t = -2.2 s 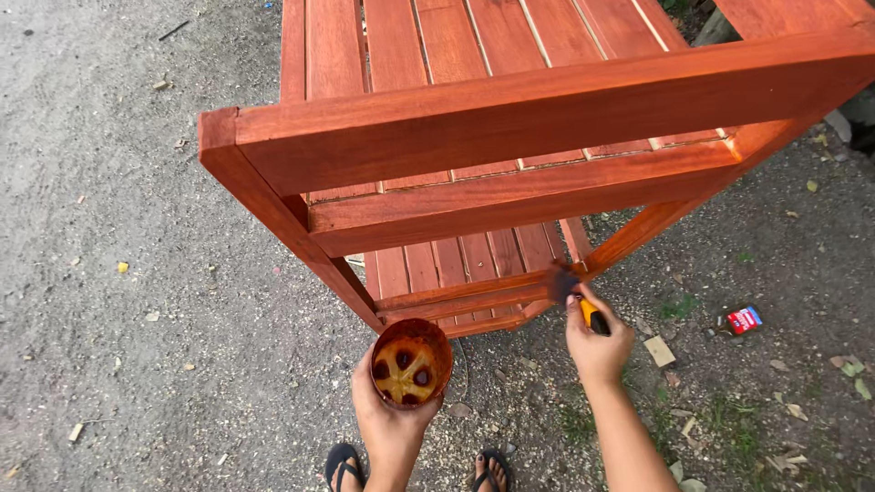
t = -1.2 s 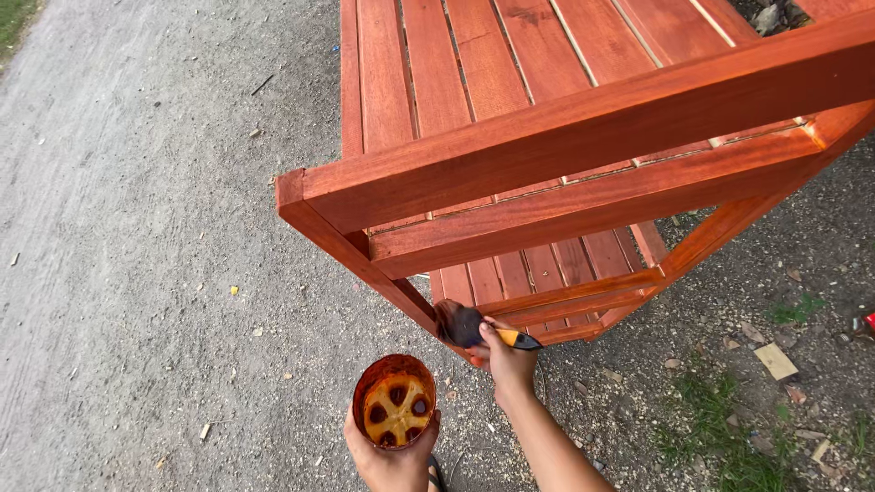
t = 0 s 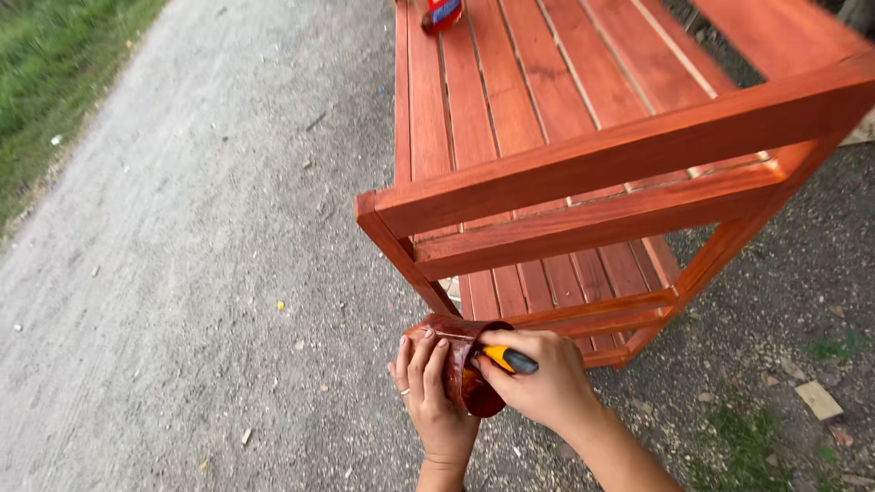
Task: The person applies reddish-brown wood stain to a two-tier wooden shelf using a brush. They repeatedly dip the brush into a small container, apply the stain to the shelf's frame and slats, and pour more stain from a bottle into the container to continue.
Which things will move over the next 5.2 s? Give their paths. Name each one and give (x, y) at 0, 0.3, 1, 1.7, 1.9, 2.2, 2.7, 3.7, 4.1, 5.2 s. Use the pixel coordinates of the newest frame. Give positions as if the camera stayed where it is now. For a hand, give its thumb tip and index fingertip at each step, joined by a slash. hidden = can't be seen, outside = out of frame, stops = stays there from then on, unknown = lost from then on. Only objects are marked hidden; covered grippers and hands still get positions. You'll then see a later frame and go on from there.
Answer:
paintbrush with yellow and black handle: (492, 354) (456, 336) (523, 323) (517, 341) (505, 317) (509, 324) (589, 319) (522, 350) (417, 346) (343, 81)
red-stained cut plastic bottle cup: (458, 364) (426, 323) (452, 330) (418, 394) (415, 393) (420, 387) (424, 394) (428, 358) (355, 309) (372, 117)
left hand: (469, 368)/(439, 339) (430, 325)/(405, 302) (461, 349)/(414, 310) (454, 412)/(391, 385) (450, 409)/(387, 384) (458, 404)/(394, 381) (459, 411)/(396, 386) (460, 383)/(400, 349) (382, 334)/(336, 292) (386, 153)/(378, 88)
right hand: (480, 359)/(483, 336) (445, 342)/(442, 312) (504, 315)/(501, 305) (506, 331)/(505, 327) (498, 313)/(498, 306) (510, 309)/(506, 311) (574, 311)/(582, 302) (515, 360)/(523, 334) (417, 340)/(436, 330) (365, 109)/(390, 62)

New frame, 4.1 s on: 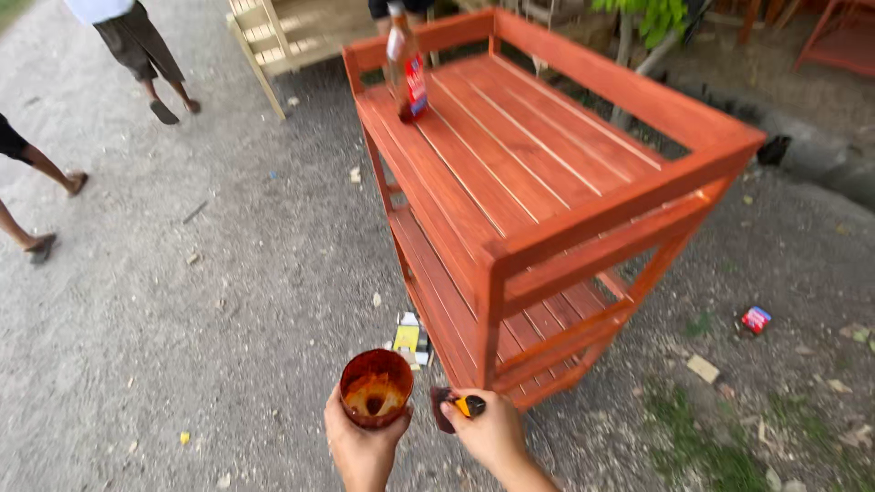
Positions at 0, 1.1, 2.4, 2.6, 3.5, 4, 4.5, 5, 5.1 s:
paintbrush with yellow and black handle: (458, 406) (360, 158) (451, 84) stops
red-stained cut plastic bottle cup: (376, 390) (386, 196) (468, 143) stops
glass varnish bottle with red label: (409, 75) (409, 75) (409, 75) (409, 75) (430, 77) (437, 76) (436, 85) (448, 78) (449, 77)
small silver screw cap: (396, 10) (396, 10) (396, 10) (396, 10) (480, 60) (461, 66) (490, 75) (493, 83) (497, 88)
left hand: (407, 408)/(345, 378) (404, 226)/(379, 171) (489, 169)/(489, 119) (460, 100)/(427, 87) (450, 116)/(471, 79) (448, 104)/(466, 88) (447, 111)/(458, 102) (464, 108)/(474, 99) (467, 106)/(476, 98)
right hand: (448, 403)/(457, 389) (377, 189)/(392, 148) (578, 126)/(601, 114) (550, 111)/(567, 91) (513, 49)/(525, 92) (497, 109)/(503, 78) (526, 118)/(537, 83) (530, 126)/(541, 92) (533, 130)/(545, 97)

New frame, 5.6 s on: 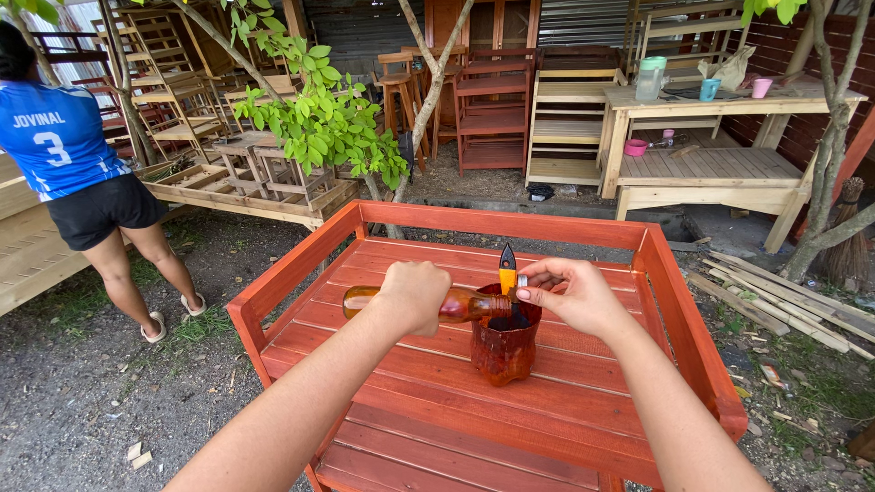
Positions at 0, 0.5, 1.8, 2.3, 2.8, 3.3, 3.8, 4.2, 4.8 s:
paintbrush with yellow and black handle: (509, 288) (509, 288) (509, 288) (509, 288) (509, 288) (509, 288) (513, 290) (554, 286) outside
red-stained cut plastic bottle cup: (505, 335) (505, 335) (505, 335) (505, 335) (505, 335) (505, 335) (504, 329) (535, 320) outside
glass varnish bottle with red label: (424, 303) (435, 294) (424, 316) (420, 309) (405, 311) (415, 312) (417, 327) stops
small silver screw cap: (522, 283) (511, 279) (437, 265) (427, 243) (389, 245) (409, 255) stops
left hand: (419, 319)/(423, 305) (427, 320)/(434, 289) (434, 335)/(440, 298) (430, 320)/(425, 284) (421, 311)/(387, 287) (430, 324)/(402, 297) (531, 368)/(468, 311) (566, 354)/(513, 299) outside/(813, 411)
right hand: (518, 296)/(517, 279) (512, 299)/(505, 268) (447, 269)/(428, 257) (435, 249)/(422, 218) (551, 277)/(545, 267) (547, 300)/(539, 287) (541, 309)/(534, 296) (584, 316)/(572, 298) outside

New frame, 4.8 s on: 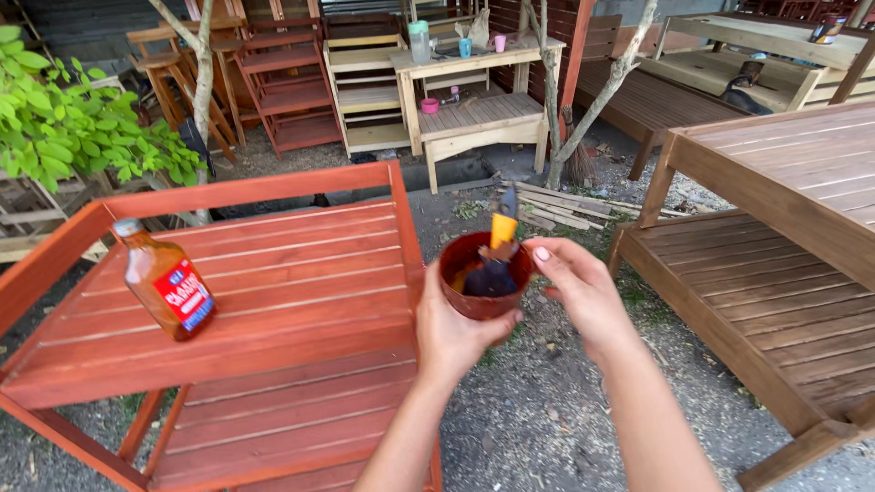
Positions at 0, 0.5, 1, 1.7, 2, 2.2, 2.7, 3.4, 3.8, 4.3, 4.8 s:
paintbrush with yellow and black handle: (500, 241) (592, 311) (566, 207) (514, 217) (528, 217) (536, 218) (515, 222) (504, 282) (477, 279) (462, 317) (467, 331)
red-stained cut plastic bottle cup: (484, 276) (557, 331) (512, 284) (478, 290) (489, 304) (483, 311) (473, 348) (480, 362) (462, 380) (469, 430) (474, 451)
left hand: (521, 314)/(456, 253) (577, 360)/(524, 304) (523, 296)/(483, 263) (482, 294)/(459, 284) (497, 312)/(470, 300) (496, 321)/(464, 313) (496, 345)/(457, 359) (499, 361)/(465, 371) (480, 372)/(441, 393) (471, 414)/(442, 455) (472, 438)/(442, 482)
right hand: (542, 253)/(528, 247) (562, 335)/(562, 312) (536, 241)/(535, 246) (470, 256)/(473, 264) (470, 266)/(477, 273) (477, 268)/(483, 272) (463, 253)/(462, 258) (492, 322)/(478, 318) (468, 308)/(455, 302) (452, 350)/(445, 337) (457, 369)/(445, 354)

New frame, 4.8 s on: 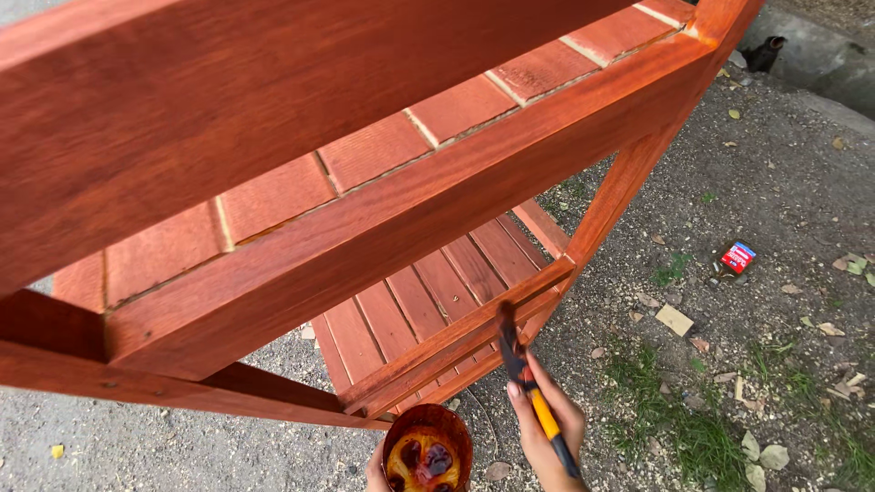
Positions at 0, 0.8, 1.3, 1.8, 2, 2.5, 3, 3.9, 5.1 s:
paintbrush with yellow and black handle: (530, 390) (435, 450) (508, 382) (576, 355) (506, 390) (554, 379) (470, 424) (415, 417) (437, 305)
red-stained cut plastic bottle cup: (427, 454) (339, 491) (339, 491) (354, 470) (350, 473) outside outside outside (241, 479)
left hand: (434, 447)/(366, 421) outside/(307, 467) outside/(299, 471) (399, 489)/(310, 458) (399, 489)/(306, 465) outside outside outside (305, 478)/(166, 466)
right hand: (517, 386)/(537, 355) (418, 453)/(432, 410) (488, 379)/(511, 353) (556, 347)/(579, 319) (486, 392)/(508, 361) (534, 373)/(558, 345) (449, 427)/(458, 390) (411, 397)/(386, 372) (454, 316)/(426, 278)

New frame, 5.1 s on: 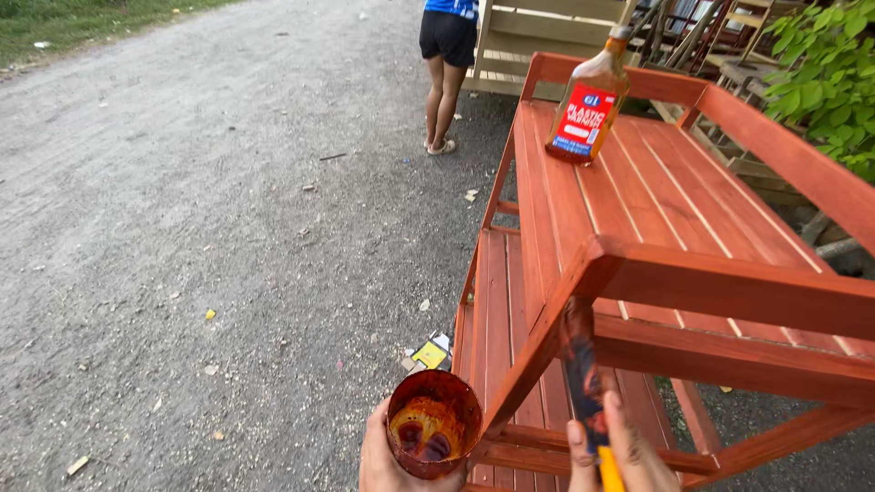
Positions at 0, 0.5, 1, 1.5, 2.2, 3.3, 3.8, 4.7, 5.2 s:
paintbrush with yellow and black handle: (595, 417) outside outside outside outside outside outside outside outside
red-stained cut plastic bottle cup: (432, 425) (411, 469) outside (411, 486) (405, 475) outside outside (396, 467) (409, 463)
left hand: (467, 457)/(400, 383) outside/(381, 440) outside/(375, 466) outside/(387, 456) outside/(380, 445) outside/(374, 483) outside/(377, 479) outside/(377, 435) outside/(394, 431)
right hand: (598, 434)/(605, 393) outside/(515, 476) outside outside/(493, 477) outside outside outside outside outside

